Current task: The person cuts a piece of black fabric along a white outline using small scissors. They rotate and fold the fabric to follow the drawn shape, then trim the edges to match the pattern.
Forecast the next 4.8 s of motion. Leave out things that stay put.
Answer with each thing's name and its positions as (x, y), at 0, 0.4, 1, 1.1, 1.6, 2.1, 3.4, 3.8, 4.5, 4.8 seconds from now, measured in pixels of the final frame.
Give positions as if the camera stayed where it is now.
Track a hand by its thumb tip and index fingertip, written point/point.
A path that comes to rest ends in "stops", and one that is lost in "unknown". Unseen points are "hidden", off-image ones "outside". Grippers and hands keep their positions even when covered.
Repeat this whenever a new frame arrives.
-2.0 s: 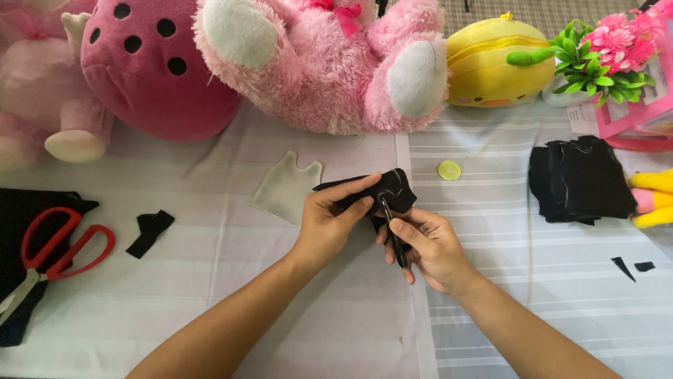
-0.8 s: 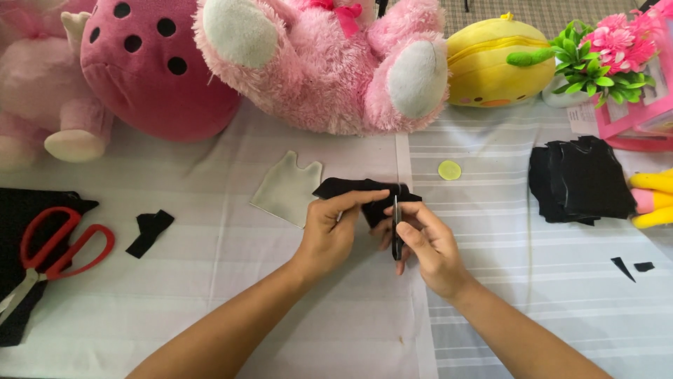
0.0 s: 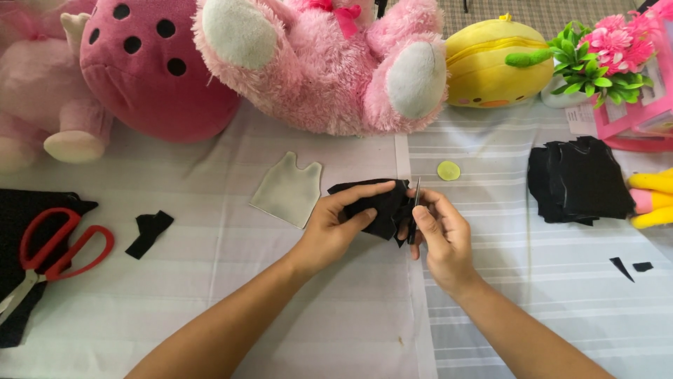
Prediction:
black fabric piece with white outline: (379, 205) (377, 202) (365, 188) (365, 187) (368, 189) (368, 191) (372, 191) stops
small black thread snips: (414, 213) (414, 213) (405, 222) (396, 228) (393, 238) stops
left hand: (382, 215)/(397, 188) (370, 210)/(394, 209) (362, 196)/(363, 172) (363, 196)/(363, 171) (368, 205)/(366, 175) (372, 209)/(370, 174) (379, 212)/(376, 177) (380, 212)/(378, 177) (378, 214)/(376, 178) (375, 210)/(372, 175)
right hand: (421, 207)/(409, 195) (420, 207)/(409, 193) (413, 209)/(395, 200) (403, 214)/(383, 204) (397, 221)/(377, 221) (398, 220)/(380, 219) stops

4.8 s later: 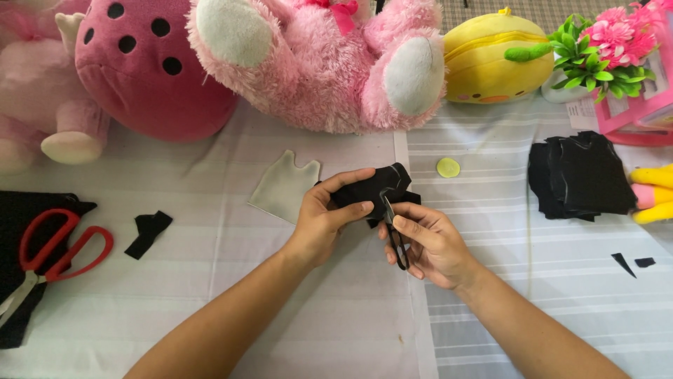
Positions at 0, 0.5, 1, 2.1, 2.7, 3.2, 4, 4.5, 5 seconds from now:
black fabric piece with white outline: (372, 189) (374, 191) (374, 191) (374, 191) (367, 187) (352, 187) (381, 204) (390, 209) (386, 199)
small black thread snips: (394, 234) (396, 238) (396, 237) (397, 234) (395, 231) (404, 230) (433, 222) (443, 218) (446, 219)
left hand: (373, 208)/(370, 173) (378, 213)/(375, 175) (378, 213)/(374, 176) (378, 213)/(374, 175) (370, 204)/(364, 168) (353, 192)/(353, 170) (362, 199)/(372, 181) (385, 225)/(376, 167) (370, 210)/(370, 175)
right hand: (396, 216)/(379, 213) (395, 217)/(378, 214) (394, 217)/(378, 213) (395, 218)/(381, 210) (396, 218)/(381, 211) (401, 224)/(390, 207) (401, 215)/(415, 238) (421, 202)/(431, 230) (420, 204)/(430, 231)

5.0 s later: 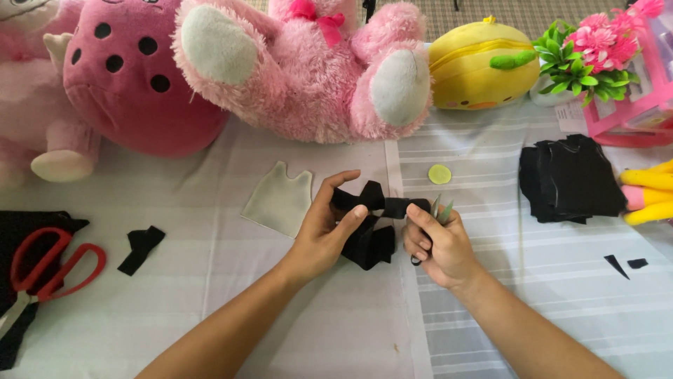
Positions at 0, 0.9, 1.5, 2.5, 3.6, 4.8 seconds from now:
black fabric piece with white outline: (376, 202) (366, 214) (374, 199) (385, 217) (372, 216) (377, 219)
small black thread snips: (436, 220) (420, 232) (431, 219) (440, 217) (426, 223) (410, 228)
left hand: (360, 213)/(360, 179) (356, 209)/(366, 196) (361, 227)/(358, 165) (367, 208)/(357, 184) (368, 212)/(361, 204) (372, 214)/(379, 206)
right hand: (411, 206)/(421, 233) (397, 225)/(387, 230) (401, 213)/(394, 203) (417, 207)/(411, 211) (396, 216)/(409, 239) (382, 227)/(384, 223)

